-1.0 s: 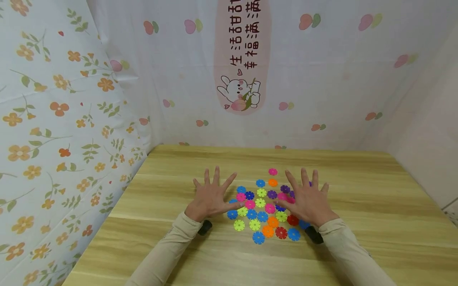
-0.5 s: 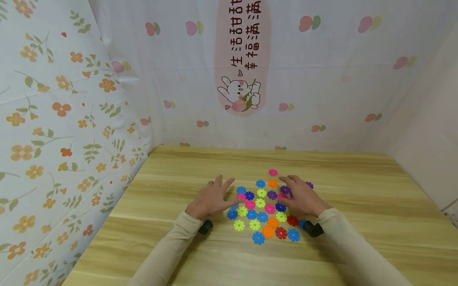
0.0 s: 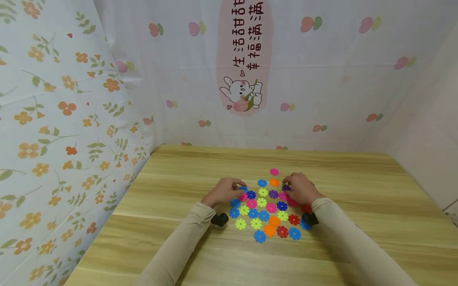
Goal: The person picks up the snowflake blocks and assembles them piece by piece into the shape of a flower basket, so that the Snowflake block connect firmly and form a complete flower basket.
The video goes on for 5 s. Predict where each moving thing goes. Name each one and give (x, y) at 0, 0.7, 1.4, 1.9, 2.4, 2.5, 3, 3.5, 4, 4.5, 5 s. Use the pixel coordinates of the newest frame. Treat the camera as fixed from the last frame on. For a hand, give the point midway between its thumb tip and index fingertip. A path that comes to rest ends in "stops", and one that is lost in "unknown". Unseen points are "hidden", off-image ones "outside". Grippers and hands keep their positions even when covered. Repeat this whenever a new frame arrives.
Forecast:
dark blue snowflake block: (251, 195) (251, 194) (259, 192) (261, 194) (260, 196) (260, 196) (252, 199) (252, 198) (254, 198) (256, 199) (258, 204)
purple snowflake block: (286, 189) (284, 190) (266, 186) (266, 190) (265, 193) (265, 193) (256, 191) (254, 190) (255, 191) (258, 191) (259, 195)
pink snowflake block: (271, 208) (271, 208) (271, 208) (271, 208) (271, 208) (271, 208) (271, 208) (269, 206) (266, 190) (264, 193) (264, 198)
left hand: (248, 192) (254, 194) (261, 189) (262, 193) (263, 194) (263, 195) (256, 195) (258, 191) (258, 190) (261, 192) (264, 195)
right hand: (287, 190) (287, 190) (271, 186) (270, 190) (268, 192) (268, 193) (273, 210) (272, 206) (269, 191) (267, 195) (265, 200)

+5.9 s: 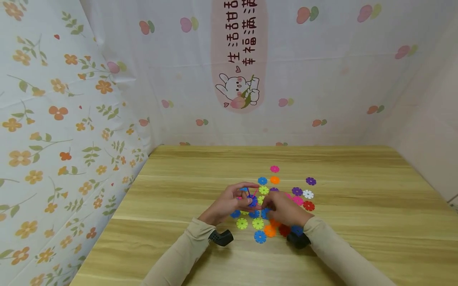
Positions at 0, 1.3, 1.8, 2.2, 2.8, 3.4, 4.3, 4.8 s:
pink snowflake block: (254, 195) (258, 191) (256, 193) (247, 188) (247, 186) (248, 187) (251, 186) (252, 187)
light blue snowflake block: (265, 213) (263, 196) (262, 195) (254, 188) (254, 186) (255, 186) (258, 187) (259, 188)
light blue snowflake block: (254, 214) (254, 214) (254, 214) (254, 214) (256, 212) (260, 207) (263, 192) (262, 193)
right hand: (267, 214) (267, 196) (266, 197) (257, 213) (259, 215) (263, 208) (267, 194) (266, 195)

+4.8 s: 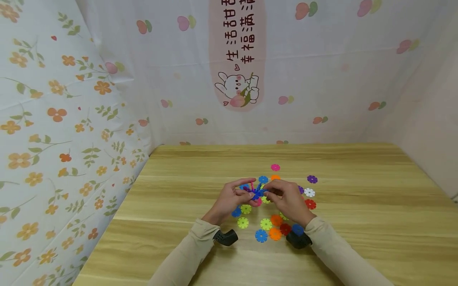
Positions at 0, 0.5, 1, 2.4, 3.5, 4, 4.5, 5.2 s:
dark blue snowflake block: (256, 195) (259, 195) (258, 201) (258, 204) (260, 205) (246, 196) (250, 200) (256, 203)
purple snowflake block: (248, 190) (250, 191) (248, 200) (248, 204) (250, 206) (239, 197) (243, 202) (248, 206)
pink snowflake block: (252, 186) (254, 188) (250, 194) (249, 198) (252, 200) (240, 193) (243, 198) (247, 203)
light blue snowflake block: (259, 187) (261, 187) (258, 192) (256, 195) (257, 197) hidden hidden hidden
dark blue snowflake block: hidden hidden hidden (270, 197) (267, 203) (251, 188) (254, 193) (260, 195)
light blue snowflake block: (261, 235) (261, 235) (261, 235) (261, 235) (261, 235) (261, 235) (261, 236) (267, 201)
left hand: (257, 187) (260, 188) (269, 196) (268, 202) (270, 203) (259, 193) (264, 200) (266, 205)
right hand: (266, 194) (267, 193) (269, 195) (275, 198) (269, 205) (264, 231) (263, 235) (272, 203)

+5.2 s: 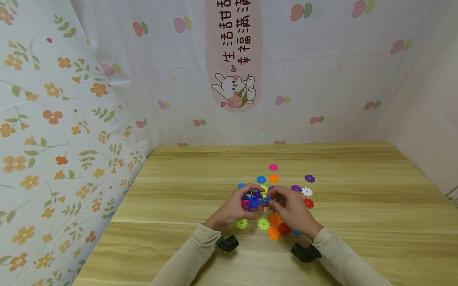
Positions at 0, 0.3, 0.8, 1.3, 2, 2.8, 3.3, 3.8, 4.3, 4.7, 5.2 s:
dark blue snowflake block: (254, 203) (255, 204) (255, 205) (255, 206) (249, 198) (251, 201) (253, 200) (241, 196) (246, 196) (249, 196) (251, 196)
light blue snowflake block: (265, 201) (264, 201) (263, 204) (262, 204) (256, 194) (258, 196) (259, 194) hidden hidden hidden hidden
yellow-green snowflake block: (263, 224) (263, 224) (263, 224) (263, 224) (262, 223) (263, 202) (261, 200) (250, 194) (255, 194) (257, 193) (259, 192)
orange snowflake block: (274, 234) (274, 234) (274, 234) (274, 234) (274, 234) (274, 234) (274, 234) (274, 234) (272, 234) (265, 199) (261, 197)
left hand: (264, 205) (266, 206) (268, 206) (270, 207) (259, 199) (263, 204) (266, 202) (258, 197) (262, 199) (264, 198) (266, 196)
right hand: (270, 203) (269, 203) (267, 206) (267, 206) (264, 226) (267, 202) (264, 201) (272, 229) (275, 234) (269, 203) (266, 200)

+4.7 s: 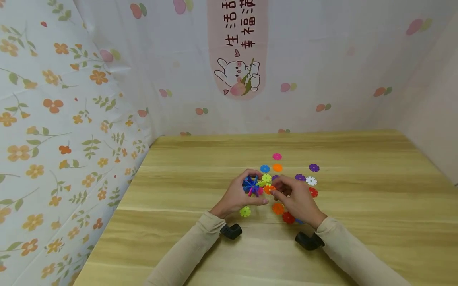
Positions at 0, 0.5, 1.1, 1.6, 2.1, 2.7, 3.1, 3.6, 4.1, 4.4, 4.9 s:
yellow-green snowflake block: (261, 184) (263, 182) (252, 175) (254, 179) (255, 183) (253, 182) (254, 181) (255, 181) (258, 183) stops
orange snowflake block: (269, 189) (265, 188) (255, 182) (258, 184) (259, 188) (257, 185) (258, 184) (260, 184) (261, 187) (262, 188) (264, 189)
red snowflake block: (288, 218) (288, 218) (288, 218) (288, 218) (289, 214) (291, 212) (292, 211) (293, 212) (282, 191) (276, 185) (272, 184)
left hand: (268, 188) (270, 186) (260, 181) (261, 184) (262, 187) (259, 183) (260, 182) (262, 182) stops
right hand: (273, 193) (270, 190) (280, 203) (290, 221) (289, 220) (289, 214) (290, 213) (290, 215) (282, 194) (277, 185) (274, 183)

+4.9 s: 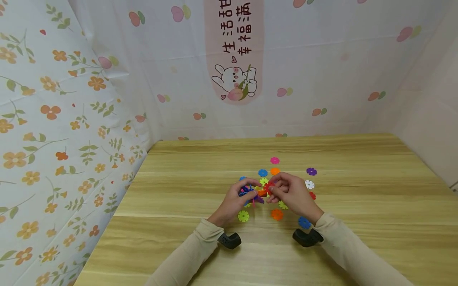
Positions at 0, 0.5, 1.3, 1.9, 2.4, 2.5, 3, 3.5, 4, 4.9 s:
dark blue snowflake block: (247, 192) (250, 193) (248, 200) (249, 199) (249, 200) (249, 200) (253, 200) (253, 202) (254, 211) (254, 205)
pink snowflake block: (253, 201) (256, 205) (258, 204) (259, 204) (259, 203) (260, 203) (263, 204) (263, 207) (264, 208) (262, 200)
red snowflake block: (269, 188) (268, 191) (258, 186) (258, 184) (258, 184) (258, 184) (261, 184) (262, 188) (252, 196) (249, 192)
orange snowflake block: (277, 214) (277, 214) (277, 214) (277, 214) (273, 200) (273, 196) (271, 195) (267, 197) (261, 198) (260, 189)
left hand: (262, 189) (266, 190) (262, 191) (263, 191) (262, 191) (263, 191) (268, 193) (269, 194) (267, 200) (266, 195)
right hand: (272, 187) (271, 191) (277, 199) (280, 216) (278, 199) (278, 195) (274, 193) (272, 192) (272, 190) (284, 208)

